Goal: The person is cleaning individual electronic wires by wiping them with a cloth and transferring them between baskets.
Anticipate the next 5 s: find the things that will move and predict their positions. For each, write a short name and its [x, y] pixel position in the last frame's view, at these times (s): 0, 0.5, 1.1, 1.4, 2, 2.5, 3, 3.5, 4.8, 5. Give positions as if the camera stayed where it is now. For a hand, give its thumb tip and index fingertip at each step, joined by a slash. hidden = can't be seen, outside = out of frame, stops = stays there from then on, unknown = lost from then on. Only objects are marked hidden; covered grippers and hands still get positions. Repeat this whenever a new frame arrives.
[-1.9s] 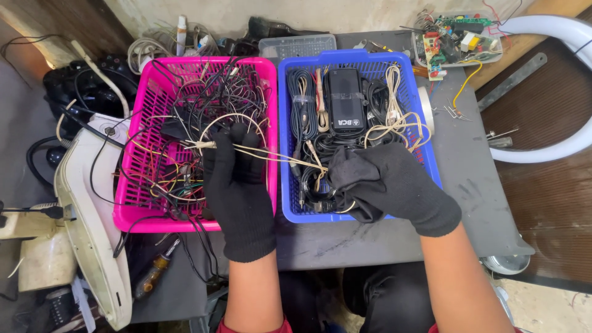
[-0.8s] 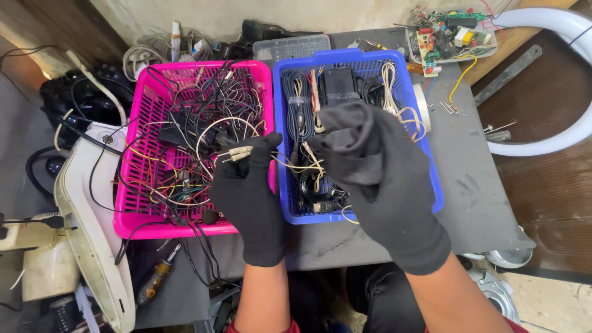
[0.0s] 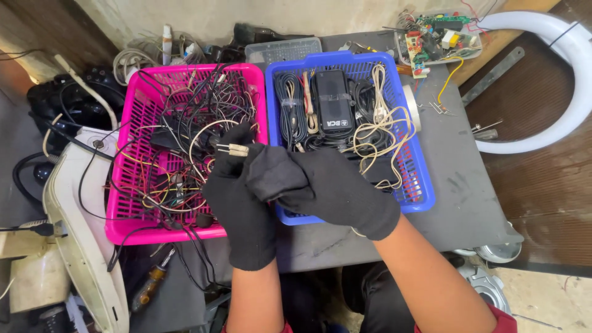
cream audio cable with jack plugs: [242, 151] [270, 163] [273, 162] [303, 163] [275, 159] [278, 161] [291, 150] [272, 149] [290, 169] [245, 149]
black wiping cloth: [276, 174] [310, 182] [314, 181] [379, 135] [318, 168] [305, 174] [327, 165] [312, 167] [342, 151] [285, 155]
left hand: [255, 139]/[246, 132] [234, 142]/[239, 141] [246, 141]/[257, 143] [281, 144]/[282, 151] [254, 140]/[262, 141] [264, 144]/[270, 144] [272, 137]/[280, 138] [294, 146]/[297, 149] [245, 147]/[269, 140] [259, 146]/[276, 157]
right hand: [279, 189]/[286, 183] [317, 188]/[323, 193] [321, 189]/[326, 195] [321, 182]/[329, 180] [308, 190]/[324, 184] [311, 193]/[324, 183] [322, 174]/[325, 180] [317, 175]/[325, 177] [324, 169]/[338, 130] [281, 166]/[278, 140]

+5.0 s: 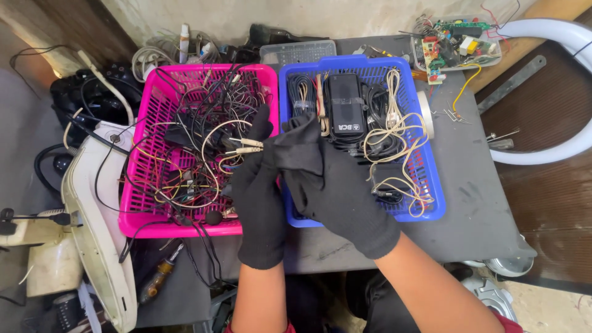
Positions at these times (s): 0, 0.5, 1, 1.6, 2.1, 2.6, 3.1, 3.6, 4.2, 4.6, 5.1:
cream audio cable with jack plugs: [257, 146] [267, 143] [259, 139] [296, 155] [260, 139] [271, 141] [275, 143] [282, 164] [281, 147] [285, 163] [298, 156]
black wiping cloth: [296, 154] [304, 160] [299, 163] [333, 150] [296, 169] [317, 168] [315, 171] [316, 178] [330, 173] [327, 175] [345, 157]
left hand: [272, 144]/[287, 156] [278, 141]/[279, 151] [264, 143]/[275, 136] [282, 140]/[290, 133] [272, 138]/[280, 132] [288, 143]/[302, 145] [293, 141]/[304, 145] [268, 141]/[281, 139] [304, 145]/[311, 151] [256, 138]/[270, 145] [252, 144]/[264, 153]
right hand: [292, 165]/[289, 139] [292, 167]/[297, 179] [292, 167]/[297, 178] [309, 163]/[313, 174] [298, 159]/[302, 170] [305, 164]/[310, 174] [310, 164]/[314, 173] [310, 167]/[316, 176] [312, 165]/[318, 175] [314, 166]/[320, 175] [321, 158]/[327, 166]

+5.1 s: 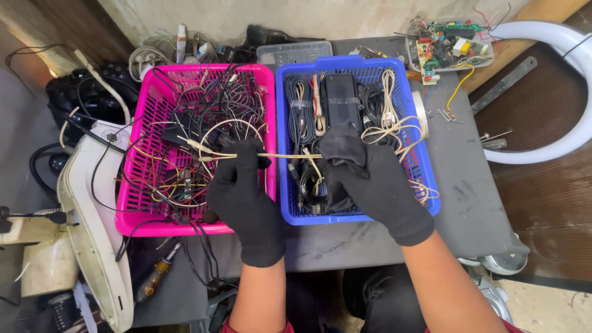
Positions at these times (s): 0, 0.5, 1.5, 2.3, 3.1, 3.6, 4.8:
cream audio cable with jack plugs: [296, 156] [266, 150] [262, 149] [265, 149] [280, 160] [281, 157] [281, 153]
black wiping cloth: [342, 157] [308, 150] [303, 163] [309, 175] [314, 178] [315, 175] [318, 167]
left hand: [250, 144]/[261, 153] [287, 151]/[288, 159] [281, 146]/[271, 176] [282, 143]/[281, 156] [258, 138]/[272, 137] [255, 138]/[270, 135] [248, 137]/[259, 132]
right hand: [319, 159]/[325, 167] [285, 168]/[292, 175] [292, 165]/[300, 173] [296, 169]/[305, 175] [301, 166]/[309, 173] stops

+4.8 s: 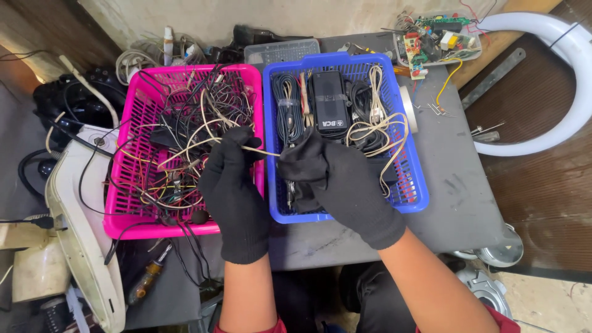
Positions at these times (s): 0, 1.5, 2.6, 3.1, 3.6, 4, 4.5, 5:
cream audio cable with jack plugs: [265, 153] [278, 149] [280, 146] [284, 170] [281, 157] [274, 137] [278, 155] [290, 153]
black wiping cloth: [303, 165] [324, 167] [325, 167] [318, 172] [331, 175] [305, 161] [305, 168] [324, 163]
left hand: [232, 137]/[243, 132] [299, 155]/[300, 161] [291, 158]/[292, 160] [267, 148]/[274, 152] [245, 129]/[247, 133] [286, 146]/[279, 143] [269, 140]/[270, 145] [275, 142]/[283, 133]
right hand: [288, 164]/[298, 170] [289, 172]/[302, 139] [295, 193]/[302, 175] [302, 201]/[309, 192] [319, 196]/[326, 193] [294, 185]/[301, 178] [291, 187]/[302, 183] [297, 186]/[312, 184]

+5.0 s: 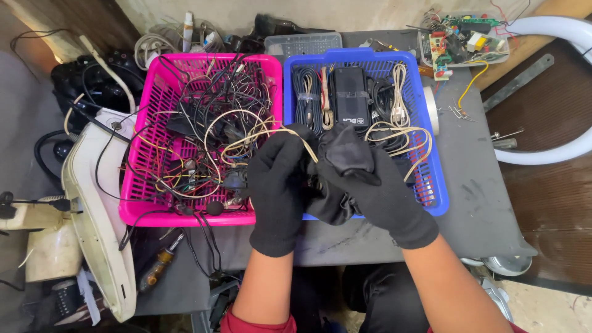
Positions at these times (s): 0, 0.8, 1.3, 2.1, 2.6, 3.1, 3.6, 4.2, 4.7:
cream audio cable with jack plugs: [310, 152] [289, 168] [300, 157] [308, 118] [319, 152] [309, 147] [299, 171] [303, 167] [256, 144]
black wiping cloth: [343, 164] [324, 190] [349, 167] [364, 151] [354, 166] [356, 168] [354, 183] hidden hidden
left hand: [296, 140]/[305, 130] [256, 134]/[262, 141] [229, 141]/[228, 124] [251, 139]/[256, 153] [320, 138]/[328, 141] [329, 148]/[333, 168] [252, 136]/[269, 136] [269, 137]/[276, 145] [283, 141]/[285, 149]
right hand: [314, 186]/[328, 184] [315, 187]/[336, 188] [340, 174]/[355, 174] [344, 149]/[360, 124] [329, 165]/[335, 142] [312, 173]/[319, 152] [331, 199]/[342, 190] unknown

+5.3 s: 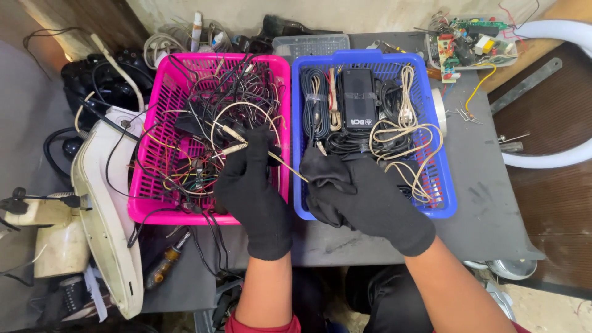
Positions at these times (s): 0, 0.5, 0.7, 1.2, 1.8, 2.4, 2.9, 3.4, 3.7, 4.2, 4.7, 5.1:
cream audio cable with jack plugs: [290, 168] [281, 170] [279, 174] [282, 164] [255, 137] [280, 151] [277, 133] [290, 148] [288, 145] [289, 147] [299, 155] [281, 141]
black wiping cloth: hidden hidden [320, 188] [330, 178] [292, 153] [312, 155] [312, 157] [321, 156] [325, 155] [323, 156] [341, 148] [318, 150]
left hand: [261, 125]/[270, 132] [257, 135]/[261, 147] [250, 135]/[253, 148] [238, 134]/[250, 142] [272, 130]/[278, 148] [269, 132]/[276, 126] [282, 134]/[283, 127] [278, 130]/[283, 133] [266, 129]/[279, 131] [273, 132]/[284, 124] [283, 133]/[291, 131] [294, 136]/[299, 134]

